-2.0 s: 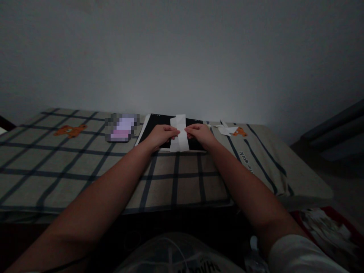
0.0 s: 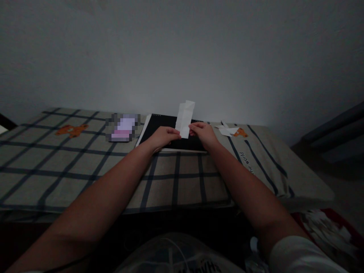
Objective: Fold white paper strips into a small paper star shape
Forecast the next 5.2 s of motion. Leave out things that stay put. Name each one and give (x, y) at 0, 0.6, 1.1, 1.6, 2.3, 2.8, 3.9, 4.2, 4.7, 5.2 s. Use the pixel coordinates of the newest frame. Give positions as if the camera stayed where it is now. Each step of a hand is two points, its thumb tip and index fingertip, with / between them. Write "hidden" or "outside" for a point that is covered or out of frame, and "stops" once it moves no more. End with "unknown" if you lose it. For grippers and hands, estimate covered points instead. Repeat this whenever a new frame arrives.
white creased paper strip: (185, 120) (182, 121) (182, 129) (182, 132) (182, 131) (180, 128) (181, 125) (182, 125) (184, 125) (187, 117)
left hand: (182, 138)/(181, 136) (174, 128)/(173, 129) (180, 136)/(179, 135) (176, 135)/(176, 134) (178, 133)/(178, 134) (173, 129)/(172, 129) (178, 134)/(178, 134) (174, 131)/(174, 131) (172, 129)/(172, 130) (180, 128)/(179, 129)
right hand: (188, 126)/(189, 127) (187, 127)/(187, 130) (184, 135)/(183, 136) (188, 133)/(187, 134) (186, 134)/(186, 135) (196, 130)/(195, 132) (185, 134)/(185, 135) (189, 131)/(189, 133) (190, 130)/(190, 132) (190, 126)/(189, 128)

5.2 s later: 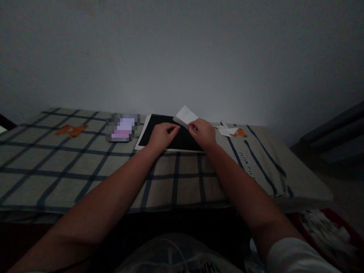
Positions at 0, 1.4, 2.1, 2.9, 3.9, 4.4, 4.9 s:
white creased paper strip: (186, 118) (175, 122) (177, 119) (180, 131) stops
right hand: (190, 126)/(188, 128) (178, 133)/(175, 128) (180, 130)/(175, 128) (181, 128)/(183, 126) (181, 128)/(183, 128) stops

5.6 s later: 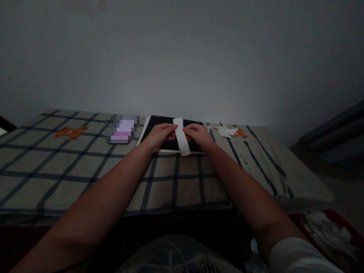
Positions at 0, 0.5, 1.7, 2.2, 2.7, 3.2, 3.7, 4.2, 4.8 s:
white creased paper strip: (181, 136) (180, 137) (182, 138) (182, 138) (184, 137) (180, 134) (181, 132) (181, 129) (179, 128)

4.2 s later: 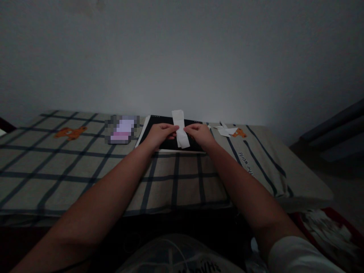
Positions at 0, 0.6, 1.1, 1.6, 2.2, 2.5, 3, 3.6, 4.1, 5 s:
white creased paper strip: (180, 129) (179, 127) (179, 126) (179, 124) (178, 123) (178, 121) (179, 120) (179, 118) (179, 122) (179, 129)
left hand: (180, 128)/(177, 130) (178, 128)/(175, 131) (181, 129)/(178, 132) (180, 129)/(177, 131) (181, 130)/(178, 132) (181, 131)/(178, 134) (183, 132)/(178, 134) (182, 135)/(178, 137) (179, 131)/(176, 132) (179, 128)/(176, 131)

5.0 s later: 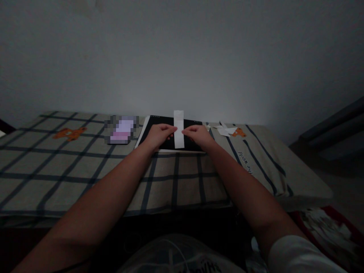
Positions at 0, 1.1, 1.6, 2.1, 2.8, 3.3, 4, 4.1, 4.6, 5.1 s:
white creased paper strip: (179, 129) (178, 137) (177, 140) (175, 142) (178, 140) (185, 131) (180, 131) stops
left hand: (179, 128)/(176, 131) (177, 128)/(175, 130) (177, 127)/(175, 130) (175, 126)/(173, 128) (177, 126)/(177, 128) (182, 134)/(180, 136) (176, 132)/(176, 132) (176, 134)/(177, 133) (178, 135)/(178, 135) (171, 131)/(172, 130)
right hand: (182, 132)/(182, 134) (181, 131)/(182, 134) (181, 131)/(182, 135) (180, 133)/(181, 137) (183, 129)/(183, 131) (193, 121)/(193, 125) (184, 129)/(183, 130) (182, 132)/(181, 132) (182, 135)/(182, 135) (192, 131)/(192, 132)

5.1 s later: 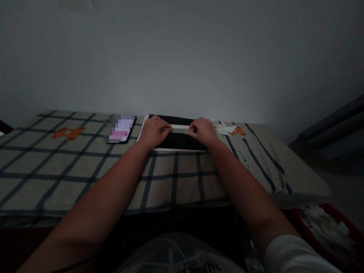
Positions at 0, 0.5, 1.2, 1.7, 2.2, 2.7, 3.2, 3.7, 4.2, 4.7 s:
white creased paper strip: (180, 129) (178, 131) (178, 130) (178, 129) (178, 128) (178, 123) (178, 126) (181, 122) (179, 128) (178, 129)
left hand: (170, 130)/(171, 129) (176, 133)/(176, 133) (174, 130)/(173, 130) (173, 130)/(173, 131) (174, 130)/(175, 130) (162, 122)/(163, 122) (168, 124)/(167, 124) (176, 124)/(178, 125) (179, 130)/(176, 130) (179, 130)/(177, 128)
right hand: (191, 130)/(191, 131) (182, 131)/(181, 131) (184, 130)/(184, 131) (184, 130)/(183, 130) (184, 130)/(183, 130) (196, 127)/(196, 128) (185, 131)/(185, 128) (184, 123)/(184, 125) (181, 128)/(184, 130) (180, 129)/(184, 132)

